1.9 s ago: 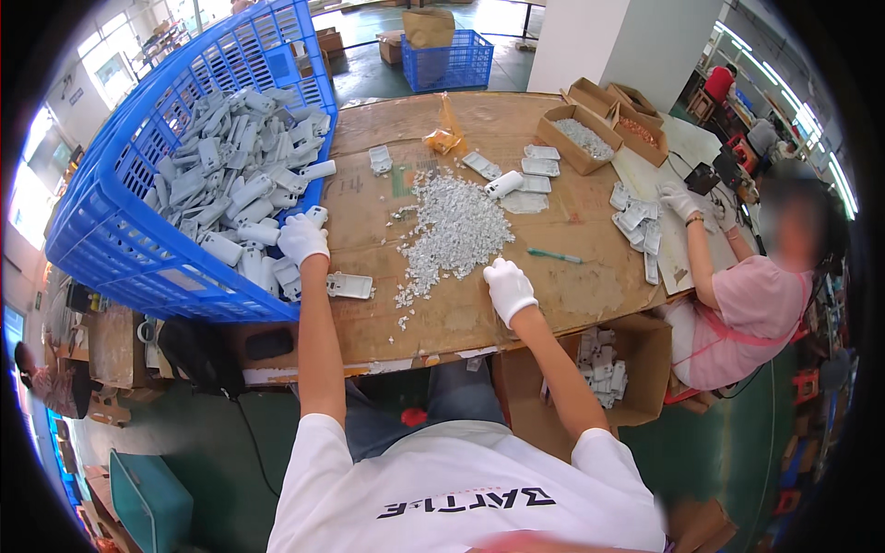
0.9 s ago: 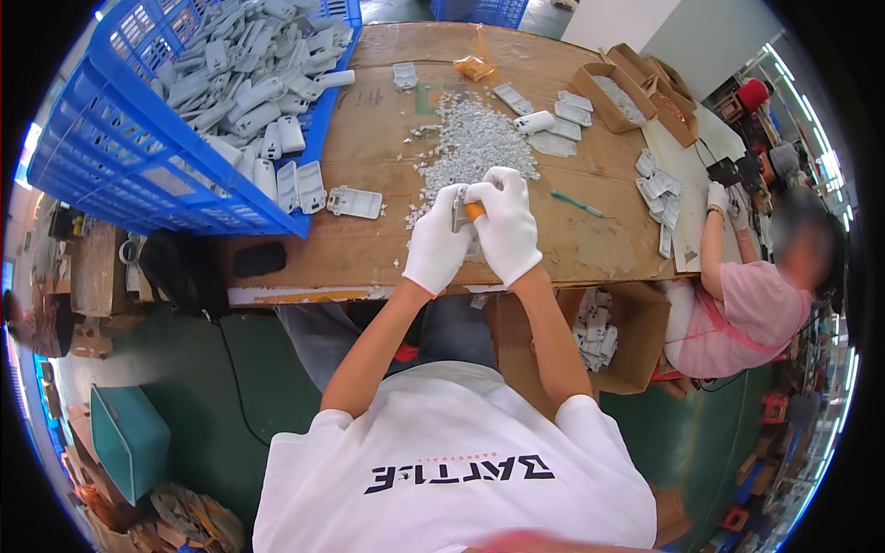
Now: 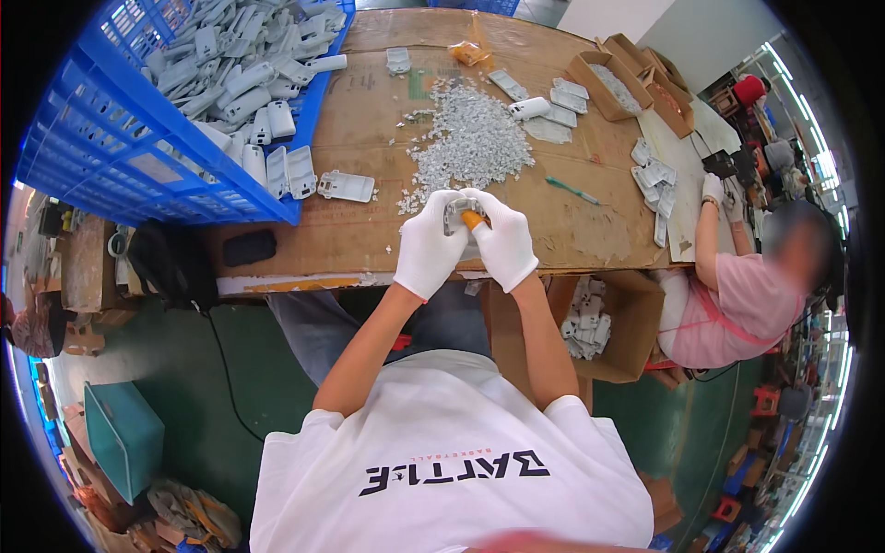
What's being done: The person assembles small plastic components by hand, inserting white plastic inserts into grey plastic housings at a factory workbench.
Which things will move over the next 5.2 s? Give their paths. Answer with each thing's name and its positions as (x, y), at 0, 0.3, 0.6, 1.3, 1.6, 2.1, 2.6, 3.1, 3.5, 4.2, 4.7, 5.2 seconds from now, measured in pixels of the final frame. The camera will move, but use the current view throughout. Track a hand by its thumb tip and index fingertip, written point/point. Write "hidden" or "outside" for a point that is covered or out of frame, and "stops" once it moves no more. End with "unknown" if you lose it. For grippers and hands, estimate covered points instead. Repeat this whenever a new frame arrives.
grey plastic housing: (460, 216) (460, 220) (465, 227) (461, 218) (463, 221) (457, 223) (456, 224) (468, 229) (465, 231) (659, 202) stops
grey plastic housing: (347, 185) (347, 185) (347, 185) (347, 185) (347, 185) (347, 185) (347, 185) (347, 185) (347, 185) (350, 184) (350, 200) (363, 202)
left hand: (459, 220)/(459, 195) (458, 224)/(459, 203) (454, 211)/(455, 197) (455, 223)/(452, 192) (449, 230)/(448, 195) (447, 231)/(449, 195) (458, 233)/(457, 198) (473, 236)/(475, 201) (474, 241)/(473, 206) (363, 200)/(351, 189) (352, 203)/(338, 195) (358, 186)/(355, 172)
right hand: (474, 216)/(466, 190) (474, 220)/(463, 193) (487, 228)/(487, 176) (460, 252)/(466, 218) (453, 253)/(454, 218) (449, 247)/(443, 213) (459, 256)/(461, 224) (469, 252)/(482, 217) (466, 262)/(480, 224) (590, 155)/(594, 144) (531, 132)/(530, 131) (525, 136)/(525, 134)

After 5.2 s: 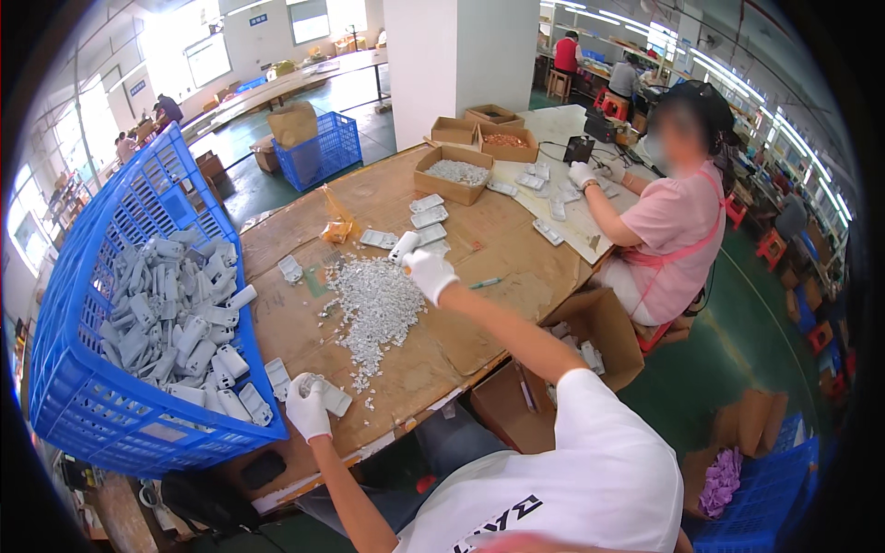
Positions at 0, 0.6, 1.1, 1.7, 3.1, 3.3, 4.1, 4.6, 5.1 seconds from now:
grey plastic housing: (326, 395) (372, 385) (376, 371) (381, 379) (357, 411) (352, 420) (536, 224) (543, 226) (543, 226)
grey plastic housing: (279, 379) (279, 379) (279, 379) (279, 379) (279, 379) (279, 379) (278, 370) (307, 381) (316, 379)
left hand: (315, 385)/(307, 376) (353, 367)/(361, 359) (373, 363)/(372, 355) (379, 376)/(377, 364) (374, 417)/(352, 392) (366, 421)/(345, 400) (306, 385)/(290, 374) (305, 402)/(307, 391) (309, 384)/(288, 375)
right hand: (410, 269)/(409, 267) (378, 376)/(369, 368) (387, 352)/(373, 334) (393, 368)/(386, 362) (385, 426)/(358, 411) (373, 435)/(353, 415) (533, 234)/(537, 222) (430, 310)/(426, 309) (435, 322)/(432, 317)

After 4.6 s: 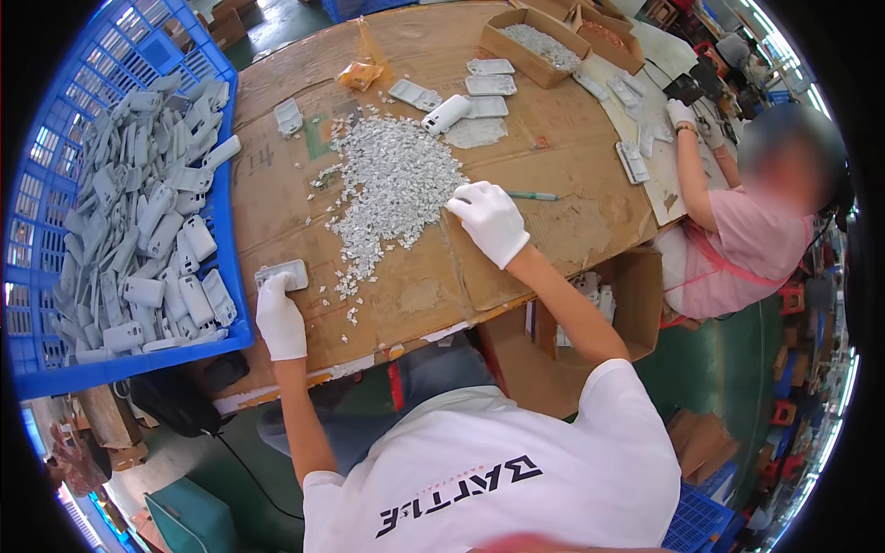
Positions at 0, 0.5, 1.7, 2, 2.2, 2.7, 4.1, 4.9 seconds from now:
grey plastic housing: (282, 276) (295, 270) (355, 300) (361, 302) (348, 308) (351, 299) (612, 146) (612, 146)
grey plastic housing: (219, 297) (219, 297) (219, 297) (219, 297) (219, 297) (219, 297) (273, 268) (287, 275)
left hand: (281, 291)/(285, 278) (290, 267)/(266, 253) (350, 320)/(338, 291) (354, 324)/(333, 289) (330, 324)/(307, 292) (337, 333)/(309, 301) (281, 269)/(287, 261) (276, 270)/(261, 254)
right hand: (461, 211)/(457, 209) (463, 224)/(461, 217) (361, 301)/(346, 283) (355, 300)/(341, 276) (360, 316)/(342, 285) (362, 333)/(326, 328) (409, 240)/(402, 237) (396, 265)/(401, 267)

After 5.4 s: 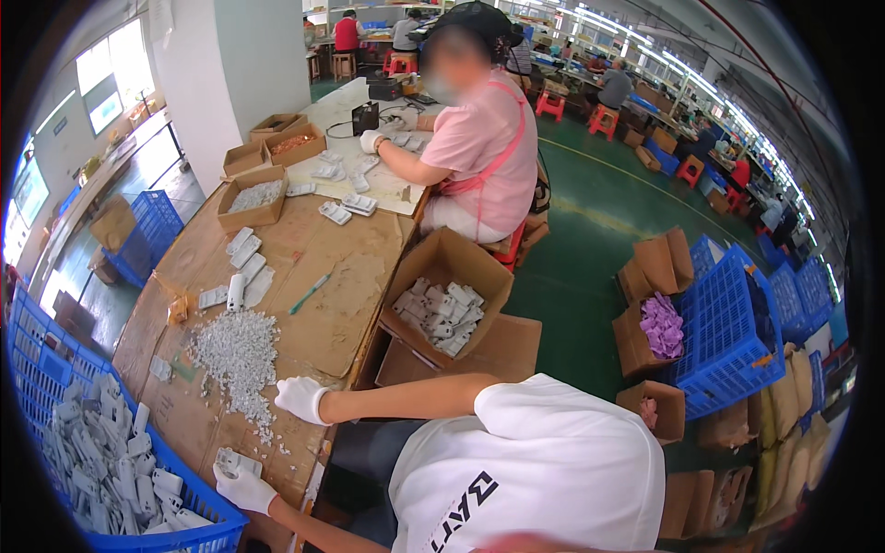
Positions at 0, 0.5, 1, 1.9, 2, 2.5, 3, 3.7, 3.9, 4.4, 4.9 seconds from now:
grey plastic housing: (239, 463) (272, 450) (287, 428) (297, 414) (295, 416) (287, 427) (288, 429) (303, 411) (299, 407) (298, 428) (292, 421)
left hand: (230, 473)/(210, 467) (278, 448)/(255, 438) (291, 430)/(266, 417) (302, 422)/(279, 412) (301, 424)/(277, 416) (289, 421)/(280, 418) (291, 420)/(279, 416) (314, 421)/(287, 405) (320, 418)/(292, 401) (318, 433)/(290, 417) (310, 426)/(283, 412)
right hand: (294, 405)/(293, 404) (279, 447)/(275, 444) (287, 418)/(284, 412) (301, 411)/(293, 402) (300, 416)/(288, 398) (295, 435)/(297, 426) (302, 438)/(295, 424) (319, 431)/(308, 416) (337, 417)/(309, 404) (336, 432)/(302, 423) (331, 428)/(298, 419)

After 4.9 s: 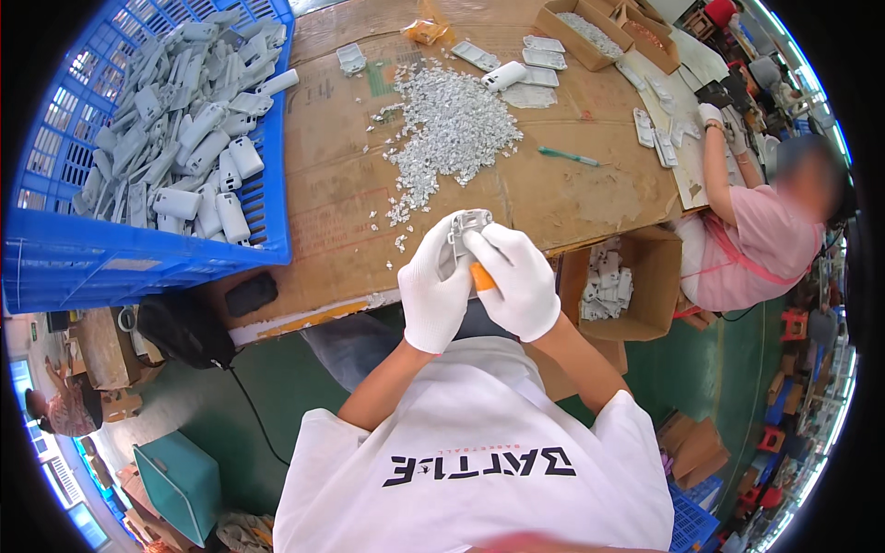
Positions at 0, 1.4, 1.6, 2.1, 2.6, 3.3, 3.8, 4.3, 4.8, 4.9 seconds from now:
grey plastic housing: (466, 238) (615, 121) stops
grey plastic housing: hidden hidden hidden hidden (237, 90) (415, 226) (436, 234) (434, 232) stops
left hand: (465, 253)/(457, 214) (291, 146)/(264, 134) (278, 128)/(262, 134) (263, 115)/(236, 118) (268, 75)/(256, 85) (414, 218)/(409, 196) (438, 235)/(423, 205) (432, 239)/(422, 211) (429, 228)/(426, 220) (426, 226)/(420, 219)
right hand: (479, 274)/(470, 241) (585, 140)/(583, 127) (478, 198)/(469, 185) (486, 185)/(487, 185) (500, 204)/(495, 202) (504, 192)/(500, 174) (450, 228)/(446, 218) (449, 221)/(439, 207) (453, 229)/(439, 213) (451, 239)/(437, 213)

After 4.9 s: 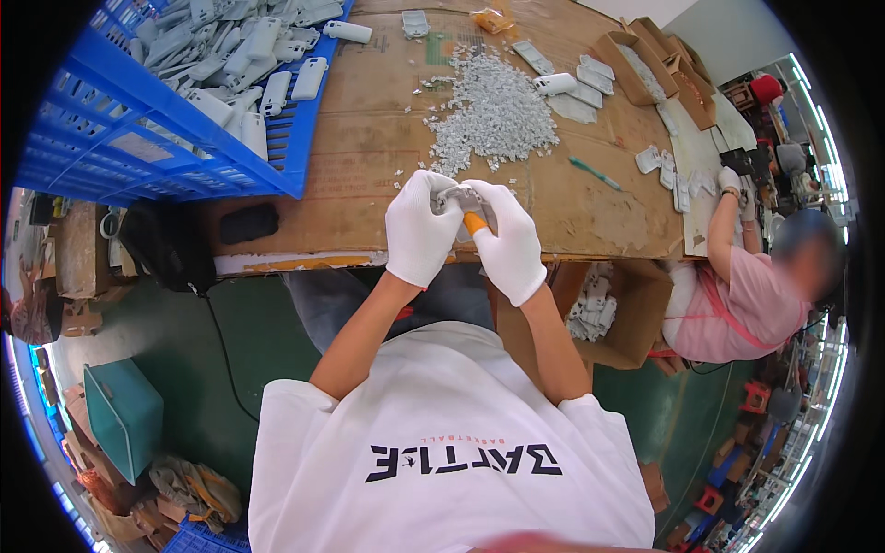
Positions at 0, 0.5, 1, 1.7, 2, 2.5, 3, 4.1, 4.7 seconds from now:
grey plastic housing: (458, 209) (460, 223) (509, 188) (658, 172) stops
grey plastic housing: (310, 79) (310, 79) (310, 79) (310, 79) (352, 51) (463, 158) (482, 185) (493, 196) (534, 159)
left hand: (453, 201)/(450, 191) (451, 213)/(450, 202) (436, 196)/(440, 173) (334, 60)/(316, 53) (381, 61)/(356, 59) (446, 164)/(447, 141) (467, 193)/(466, 167) (474, 182)/(470, 177) (478, 155)/(483, 128)
right hand: (475, 219)/(470, 190) (478, 234)/(473, 201) (523, 204)/(522, 182) (511, 198)/(506, 190) (510, 203)/(507, 198) (475, 162)/(477, 144) (489, 174)/(490, 152) (487, 223)/(504, 171) (530, 188)/(533, 161)

